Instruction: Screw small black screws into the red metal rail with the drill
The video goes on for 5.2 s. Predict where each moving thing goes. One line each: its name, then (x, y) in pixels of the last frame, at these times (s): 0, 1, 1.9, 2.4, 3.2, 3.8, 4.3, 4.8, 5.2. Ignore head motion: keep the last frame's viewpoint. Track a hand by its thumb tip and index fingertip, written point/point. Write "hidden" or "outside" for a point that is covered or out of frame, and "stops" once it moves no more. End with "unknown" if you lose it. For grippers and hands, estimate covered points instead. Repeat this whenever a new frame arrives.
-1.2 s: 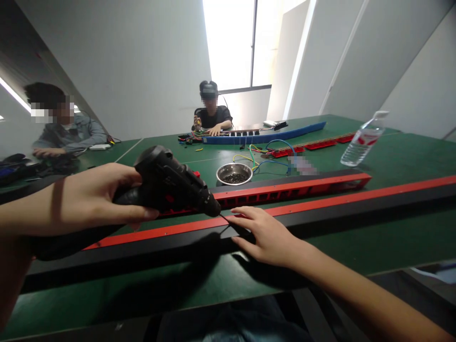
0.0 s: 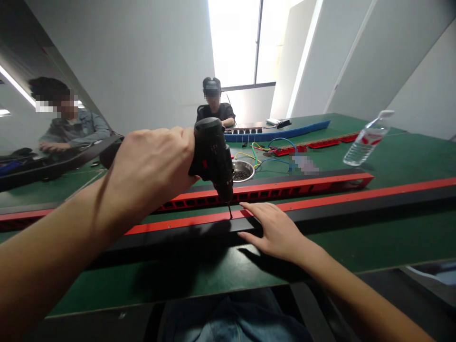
black cordless drill: (201, 152) (154, 169) (198, 198) (193, 193) stops
long black rail with red top strip: (221, 226) (218, 226) (211, 221) stops
left hand: (208, 164)/(193, 154) (163, 184)/(161, 173) (208, 203)/(207, 207) (206, 197)/(204, 202) stops
right hand: (243, 234)/(240, 206) (293, 226)/(305, 206) (277, 158)/(270, 175) (251, 162)/(256, 171) (236, 181)/(236, 181) (242, 167)/(245, 171) (245, 161)/(247, 170) stops

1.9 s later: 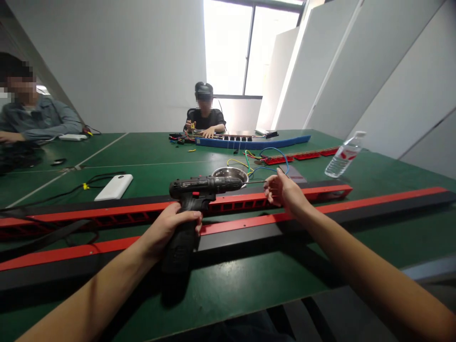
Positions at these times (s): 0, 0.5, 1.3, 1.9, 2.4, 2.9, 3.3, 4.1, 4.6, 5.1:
black cordless drill: (191, 208) (185, 202) stops
left hand: (203, 214)/(201, 218) (200, 208)/(198, 213) stops
right hand: (273, 168)/(266, 184) (246, 170)/(251, 179) (228, 189)/(228, 188) (236, 175)/(239, 179) (240, 168)/(241, 178) (239, 169)/(242, 179) stops

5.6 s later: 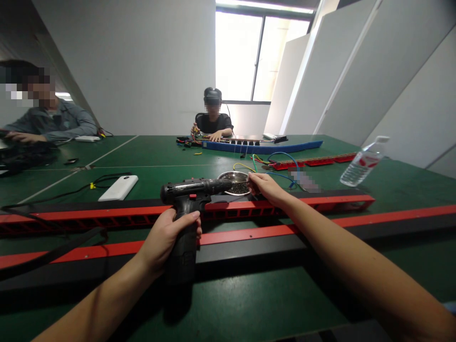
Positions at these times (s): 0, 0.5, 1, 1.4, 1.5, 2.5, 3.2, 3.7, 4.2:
black cordless drill: (187, 209) (186, 209) (186, 209) (186, 209) (184, 208) (184, 186) (239, 161) (243, 160) (188, 183)
long black rail with red top strip: (210, 246) (210, 246) (210, 246) (210, 246) (210, 246) (210, 246) (210, 246) (210, 246) (199, 252)
small black screw: (249, 176) (249, 177) (247, 178) (247, 178) (247, 177) (250, 236) (255, 246) stops
left hand: (204, 212)/(199, 219) (203, 211)/(199, 219) (202, 211)/(199, 219) (200, 211)/(198, 219) (199, 211)/(197, 219) (176, 190)/(187, 162) (227, 165)/(232, 146) (227, 165)/(230, 145) (178, 197)/(192, 173)
right hand: (245, 172)/(250, 185) (246, 174)/(250, 185) (245, 176)/(251, 187) (244, 176)/(251, 185) (245, 175)/(251, 184) (260, 253)/(249, 238) (266, 261)/(261, 225) (318, 250)/(313, 220) (328, 245)/(335, 221)

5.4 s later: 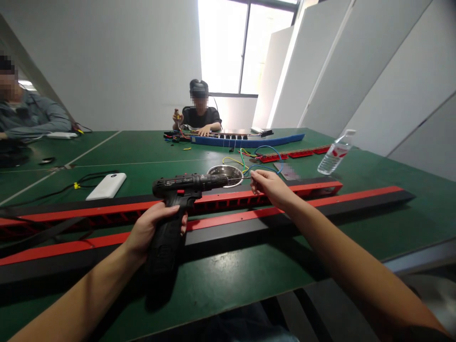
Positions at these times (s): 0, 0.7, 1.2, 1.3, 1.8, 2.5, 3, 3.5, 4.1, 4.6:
black cordless drill: (175, 205) (166, 201) stops
left hand: (183, 210)/(182, 209) (171, 206)/(178, 208) (174, 207)/(177, 209) (175, 207)/(178, 209) (177, 206)/(179, 206) (173, 205)/(180, 206) stops
right hand: (248, 171)/(254, 182) (226, 184)/(230, 181) (229, 181)/(231, 179) (230, 179)/(231, 179) (232, 168)/(233, 173) (229, 168)/(232, 176) stops

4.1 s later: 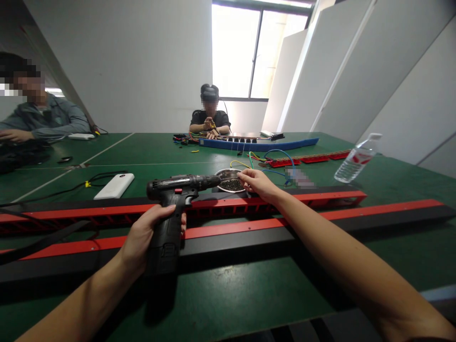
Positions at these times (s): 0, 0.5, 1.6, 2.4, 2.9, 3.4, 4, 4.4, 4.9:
black cordless drill: (172, 204) (172, 205) (172, 205) (161, 201) (162, 200) (214, 158) (241, 156) (238, 156) (237, 160)
small black screw: (238, 175) (237, 175) (238, 175) (250, 188) (248, 230) (253, 232) stops
left hand: (176, 211)/(183, 212) (176, 212)/(183, 212) (177, 212)/(182, 212) (166, 215)/(168, 208) (160, 220)/(169, 202) (220, 175)/(218, 161) (233, 165)/(227, 147) (232, 168)/(227, 148) (231, 174)/(223, 152)
right hand: (236, 174)/(240, 179) (235, 175)/(240, 180) (235, 175)/(240, 179) (250, 190)/(253, 196) (255, 239)/(248, 232) (255, 246)/(252, 219) (293, 244)/(293, 212) (305, 240)/(305, 213) (303, 240)/(305, 212)

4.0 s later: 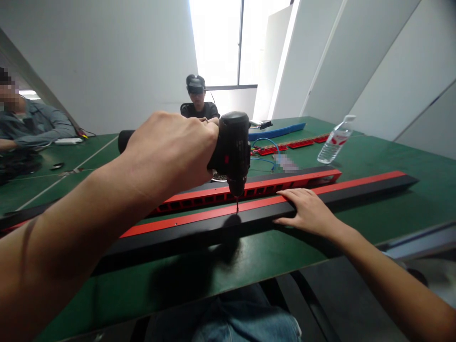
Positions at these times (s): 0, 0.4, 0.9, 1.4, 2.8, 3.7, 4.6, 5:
black cordless drill: (219, 148) (218, 149) (216, 152) (222, 147) (155, 175) (180, 198) (170, 193) (170, 192)
long black rail with red top strip: (177, 230) (177, 230) (177, 230) (177, 230) (172, 230) (157, 232) stops
left hand: (212, 156)/(208, 141) (212, 159)/(208, 142) (211, 164)/(205, 146) (217, 156)/(209, 141) (177, 185)/(167, 188) (190, 198)/(192, 203) (180, 193)/(184, 195) (181, 193)/(185, 197)
right hand: (277, 219)/(277, 194) (287, 215)/(288, 193) (285, 216)/(287, 193) (285, 215)/(287, 193) (305, 210)/(312, 191) (269, 177)/(260, 187) (223, 167)/(228, 169) (227, 182)/(227, 179)

